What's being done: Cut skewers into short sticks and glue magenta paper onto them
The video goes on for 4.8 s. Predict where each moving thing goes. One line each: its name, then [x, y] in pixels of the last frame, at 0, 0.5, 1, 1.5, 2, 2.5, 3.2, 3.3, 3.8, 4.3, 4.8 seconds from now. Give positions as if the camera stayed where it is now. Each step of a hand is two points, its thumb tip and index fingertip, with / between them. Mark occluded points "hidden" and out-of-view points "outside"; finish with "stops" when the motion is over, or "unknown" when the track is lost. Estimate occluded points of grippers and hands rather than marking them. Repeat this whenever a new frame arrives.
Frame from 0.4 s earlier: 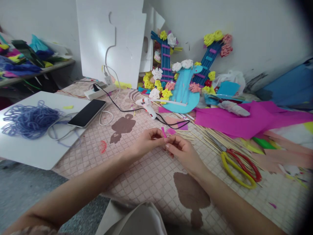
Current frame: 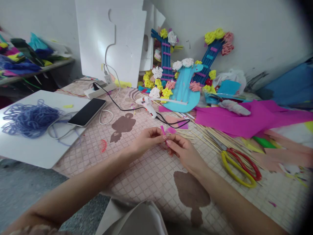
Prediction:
short stick wrapped in magenta paper: [164, 134] [164, 135] [163, 134] [164, 138] [169, 138] [169, 139] stops
left hand: [169, 137]/[164, 139] [170, 137]/[165, 139] [166, 134]/[162, 138] [168, 137]/[164, 139] [168, 144]/[166, 144] [169, 145]/[167, 145] [169, 145]/[167, 144] [169, 145]/[167, 144] [169, 144]/[167, 144] stops
right hand: [167, 141]/[166, 143] [166, 141]/[166, 144] [166, 140]/[167, 147] [172, 136]/[170, 140] [167, 141]/[169, 138] [169, 139]/[170, 140] [175, 135]/[172, 136] [178, 133]/[173, 135] [178, 134]/[174, 138] [172, 143]/[172, 136] [174, 140]/[174, 139]

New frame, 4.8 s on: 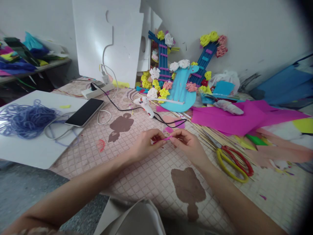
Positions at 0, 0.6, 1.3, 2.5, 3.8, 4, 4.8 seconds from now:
short stick wrapped in magenta paper: [166, 139] [166, 138] [163, 139] [164, 140] [180, 141] [178, 142] [135, 123]
left hand: [166, 141]/[164, 142] [167, 141]/[164, 142] [168, 139]/[163, 143] [168, 139]/[167, 143] [187, 139]/[184, 143] [186, 138]/[181, 143] [140, 118]/[140, 121]
right hand: [171, 138]/[171, 138] [176, 134]/[174, 138] [175, 133]/[172, 131] [172, 135]/[172, 139] [192, 132]/[188, 136] [195, 132]/[192, 137] [151, 116]/[152, 110]

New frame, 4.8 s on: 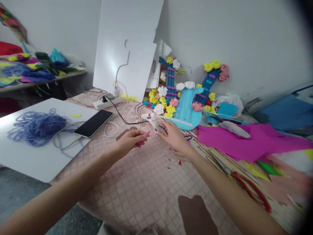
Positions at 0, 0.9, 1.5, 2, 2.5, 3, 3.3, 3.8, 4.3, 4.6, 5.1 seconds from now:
short stick wrapped in magenta paper: [143, 139] [143, 147] [144, 148] [144, 149] [144, 149] [144, 149] [145, 153] [145, 154] [146, 153] [148, 155] [149, 156]
white hot glue gun: [153, 120] [181, 147] [181, 152] [180, 152] [181, 152] [177, 143] [155, 123] [151, 121] stops
left hand: [150, 135]/[148, 138] [148, 146]/[148, 146] [149, 149]/[149, 149] [149, 148]/[149, 149] [148, 148]/[149, 149] [149, 149]/[149, 149] [149, 152]/[150, 152] [150, 153]/[150, 153] [150, 152]/[151, 153] [152, 153]/[152, 155] [154, 155]/[155, 157]
right hand: [159, 132]/[159, 126] [176, 157]/[177, 161] [176, 162]/[181, 171] [175, 163]/[181, 172] [176, 162]/[179, 170] [171, 152]/[172, 154] [154, 130]/[154, 129] [150, 128]/[152, 122] [156, 132]/[155, 124] [157, 146]/[152, 148] [159, 147]/[156, 148]

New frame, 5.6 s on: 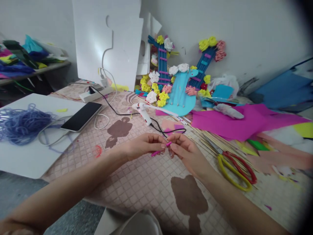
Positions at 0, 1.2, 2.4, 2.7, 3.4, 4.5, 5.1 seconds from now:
short stick wrapped in magenta paper: [162, 149] [173, 150] [171, 151] [170, 151] [167, 147] [170, 144] [171, 142]
left hand: [168, 148]/[168, 150] [179, 146]/[179, 149] [178, 152]/[176, 150] [178, 151]/[176, 150] [175, 145]/[173, 144] [170, 137]/[168, 139] [171, 138]/[169, 138]
right hand: [170, 144]/[169, 141] [185, 141]/[180, 142] [181, 143]/[179, 146] [180, 144]/[178, 145] [195, 135]/[196, 139] [170, 154]/[174, 157] [172, 150]/[174, 151]

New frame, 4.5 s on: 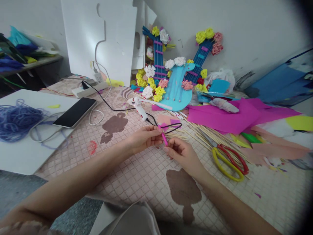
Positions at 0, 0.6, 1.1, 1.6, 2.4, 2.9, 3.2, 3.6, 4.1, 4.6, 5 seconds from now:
short stick wrapped in magenta paper: [164, 138] [166, 136] [166, 141] [167, 142] [168, 141] [170, 140] [170, 137] [169, 135] stops
scissors with yellow and red handles: [224, 156] [224, 156] [224, 156] [224, 156] [224, 156] [223, 154] [217, 158] [208, 163] [198, 165] stops
left hand: [165, 131]/[163, 133] [166, 132]/[164, 132] [170, 145]/[167, 144] [170, 146]/[167, 145] [170, 141]/[165, 143] [172, 142]/[167, 144] [170, 137]/[167, 141] [169, 135]/[167, 138] stops
right hand: [165, 148]/[169, 151] [167, 144]/[169, 145] [170, 146]/[168, 147] [169, 146]/[168, 146] [186, 141]/[185, 144] [221, 158]/[230, 157] unknown

